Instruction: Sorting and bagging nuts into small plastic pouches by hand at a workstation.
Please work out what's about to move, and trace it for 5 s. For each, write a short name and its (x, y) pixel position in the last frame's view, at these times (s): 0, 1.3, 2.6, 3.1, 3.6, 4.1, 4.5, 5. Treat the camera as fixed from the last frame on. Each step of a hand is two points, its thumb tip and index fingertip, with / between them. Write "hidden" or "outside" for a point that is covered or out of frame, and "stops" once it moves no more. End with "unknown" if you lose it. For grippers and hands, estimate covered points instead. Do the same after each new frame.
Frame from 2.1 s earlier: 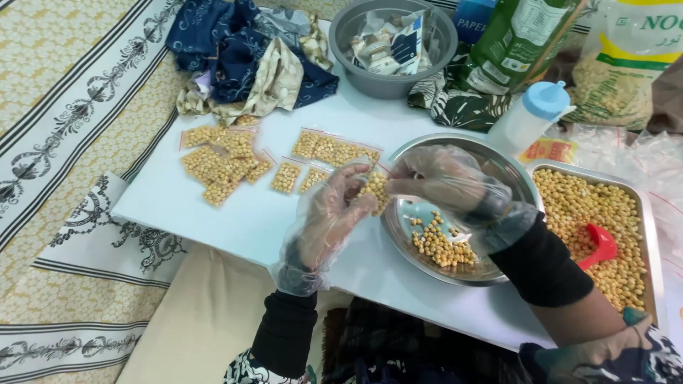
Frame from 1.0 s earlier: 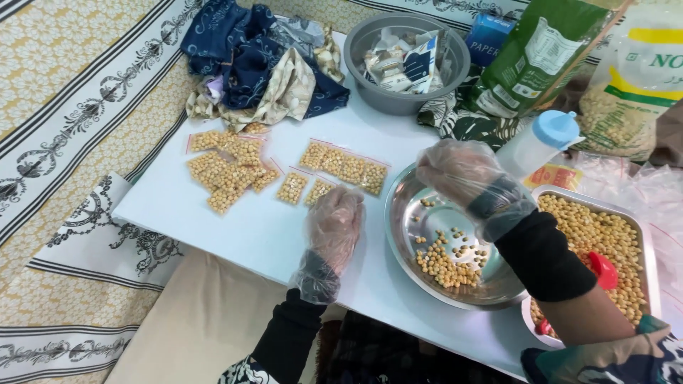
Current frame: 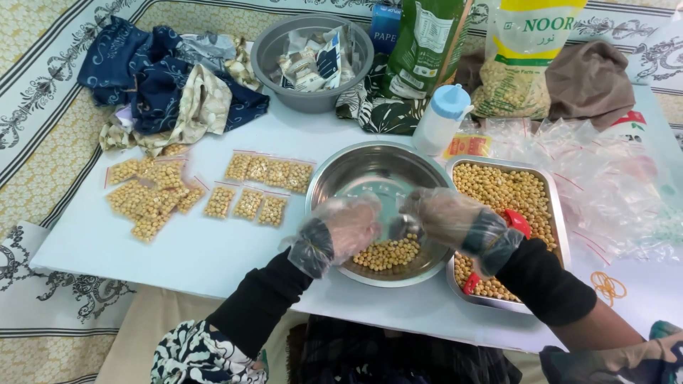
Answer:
small zip pouch of nuts: hidden hidden (557, 186) (415, 223) (392, 237) (385, 236) (346, 224) (331, 221)
left hand: (386, 210)/(388, 214) (443, 209)/(461, 204) (555, 217)/(560, 165) (431, 244)/(418, 197) (405, 247)/(390, 217) (402, 245)/(387, 217) (368, 231)/(348, 200) (355, 227)/(333, 197)
right hand: (409, 227)/(408, 223) (514, 205)/(513, 201) (561, 189)/(562, 194) (430, 227)/(432, 234) (401, 241)/(404, 244) (402, 227)/(401, 217) (395, 227)/(391, 224) (363, 246)/(357, 249)

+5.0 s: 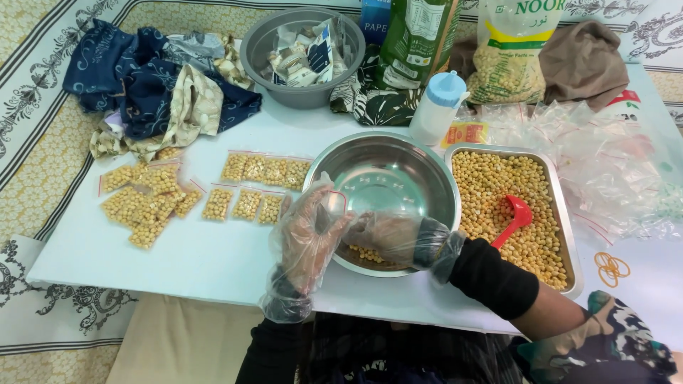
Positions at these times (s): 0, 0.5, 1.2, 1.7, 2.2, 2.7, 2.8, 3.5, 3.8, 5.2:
small zip pouch of nuts: (332, 209) (347, 214) (371, 234) (368, 234) (329, 223) (332, 224) (337, 224) (369, 236) (372, 239) (350, 226)
left hand: (356, 214)/(332, 185) (374, 221)/(351, 190) (388, 250)/(373, 215) (388, 252)/(370, 219) (352, 239)/(333, 204) (353, 242)/(335, 208) (358, 243)/(341, 210) (382, 252)/(368, 217) (390, 254)/(374, 218) (366, 244)/(350, 214)
right hand: (365, 233)/(359, 237) (374, 264)/(374, 233) (389, 244)/(397, 229) (376, 229)/(372, 221) (365, 201)/(360, 198) (376, 248)/(369, 249) (388, 256)/(377, 253) (390, 253)/(399, 239) (395, 243)/(395, 234) (377, 251)/(366, 248)

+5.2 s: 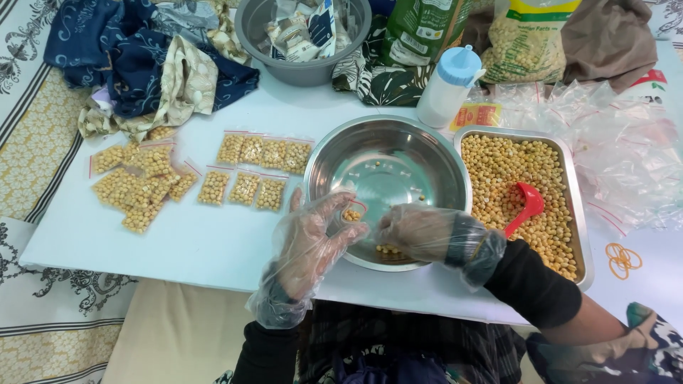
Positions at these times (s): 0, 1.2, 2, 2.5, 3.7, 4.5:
small zip pouch of nuts: (352, 212) (376, 222) (374, 224) (373, 223) (385, 203) (397, 196)
left hand: (368, 232)/(352, 200) (390, 243)/(380, 203) (386, 240)/(373, 206) (385, 239)/(374, 202) (392, 213)/(393, 191) (406, 210)/(402, 178)
right hand: (380, 239)/(368, 235) (383, 215)/(385, 207) (392, 241)/(396, 223) (386, 216)/(386, 211) (398, 199)/(399, 187) (390, 197)/(391, 182)

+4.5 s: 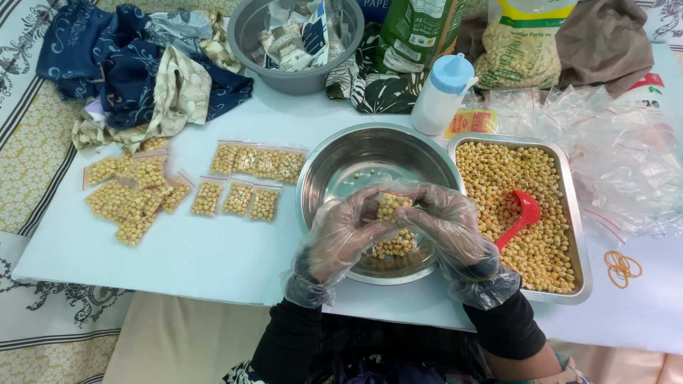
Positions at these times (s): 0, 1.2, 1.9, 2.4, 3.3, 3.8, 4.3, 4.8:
small zip pouch of nuts: (392, 207) (391, 201) (389, 206) (387, 209) (388, 216) (393, 222) stops
left hand: (401, 222)/(397, 188) (400, 218)/(391, 182) (401, 210)/(395, 193) (400, 210)/(394, 201) (391, 208)/(388, 210) (389, 204)/(386, 211) (385, 206)/(383, 206) (383, 205)/(383, 209)
right hand: (384, 208)/(386, 193) (392, 201)/(389, 191) (396, 195)/(396, 197) (393, 202)/(396, 199) (394, 207)/(395, 202) (396, 206)/(400, 202) (402, 202)/(405, 199) (399, 205)/(405, 205)

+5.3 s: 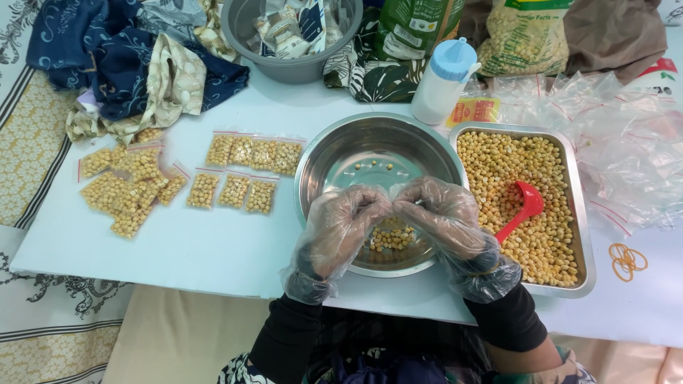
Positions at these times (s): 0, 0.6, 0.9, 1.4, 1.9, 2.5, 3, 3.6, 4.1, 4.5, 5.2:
small zip pouch of nuts: (392, 217) (394, 217) (393, 207) (404, 198) (380, 193) (394, 196) (393, 198) (335, 207) (249, 196) (272, 203) (278, 200)
left hand: (386, 200)/(388, 202) (394, 201)/(393, 197) (409, 216)/(400, 186) (400, 211)/(386, 197) (391, 200)/(386, 175) (397, 213)/(385, 169) (391, 210)/(384, 173) (339, 220)/(330, 178) (260, 200)/(249, 181) (277, 204)/(273, 190) (282, 207)/(273, 194)
right hand: (394, 201)/(397, 194) (399, 201)/(400, 202) (401, 192)/(404, 196) (410, 176)/(414, 181) (413, 186)/(406, 183) (387, 199)/(392, 196) (391, 199)/(395, 191) (335, 203)/(346, 192) (246, 199)/(268, 190) (262, 184)/(273, 172) (491, 229)/(471, 222)

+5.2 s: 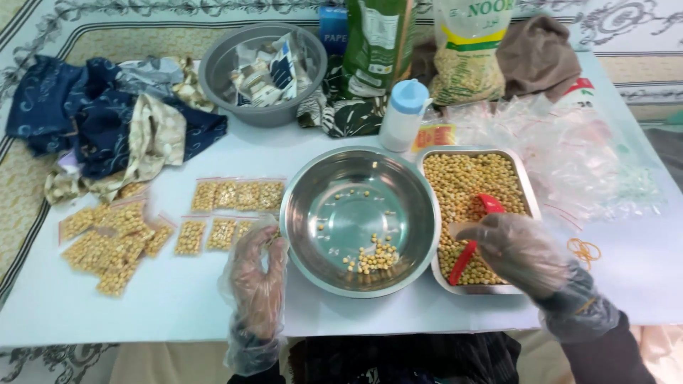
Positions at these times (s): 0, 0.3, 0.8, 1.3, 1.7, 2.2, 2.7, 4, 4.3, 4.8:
red plastic scoop: (487, 215) (488, 219) (529, 203) (538, 181) (534, 195) (511, 214) (490, 198) (508, 201) (541, 195) (517, 222)
left hand: (283, 241)/(273, 230) (362, 243)/(356, 227) (488, 273)/(485, 245) (499, 258)/(498, 230) (504, 207)/(493, 182) (490, 194)/(481, 182) (413, 193)/(426, 178) (432, 234)/(452, 211) (447, 235)/(461, 212) (495, 215)/(492, 199)
right hand: (475, 238)/(456, 234) (470, 267)/(448, 250) (534, 234)/(529, 215) (548, 225)/(548, 201) (552, 234)/(546, 218) (576, 219)/(558, 223) (554, 212)/(538, 212) (526, 246)/(518, 219) (555, 239)/(552, 209) (561, 228)/(544, 232)

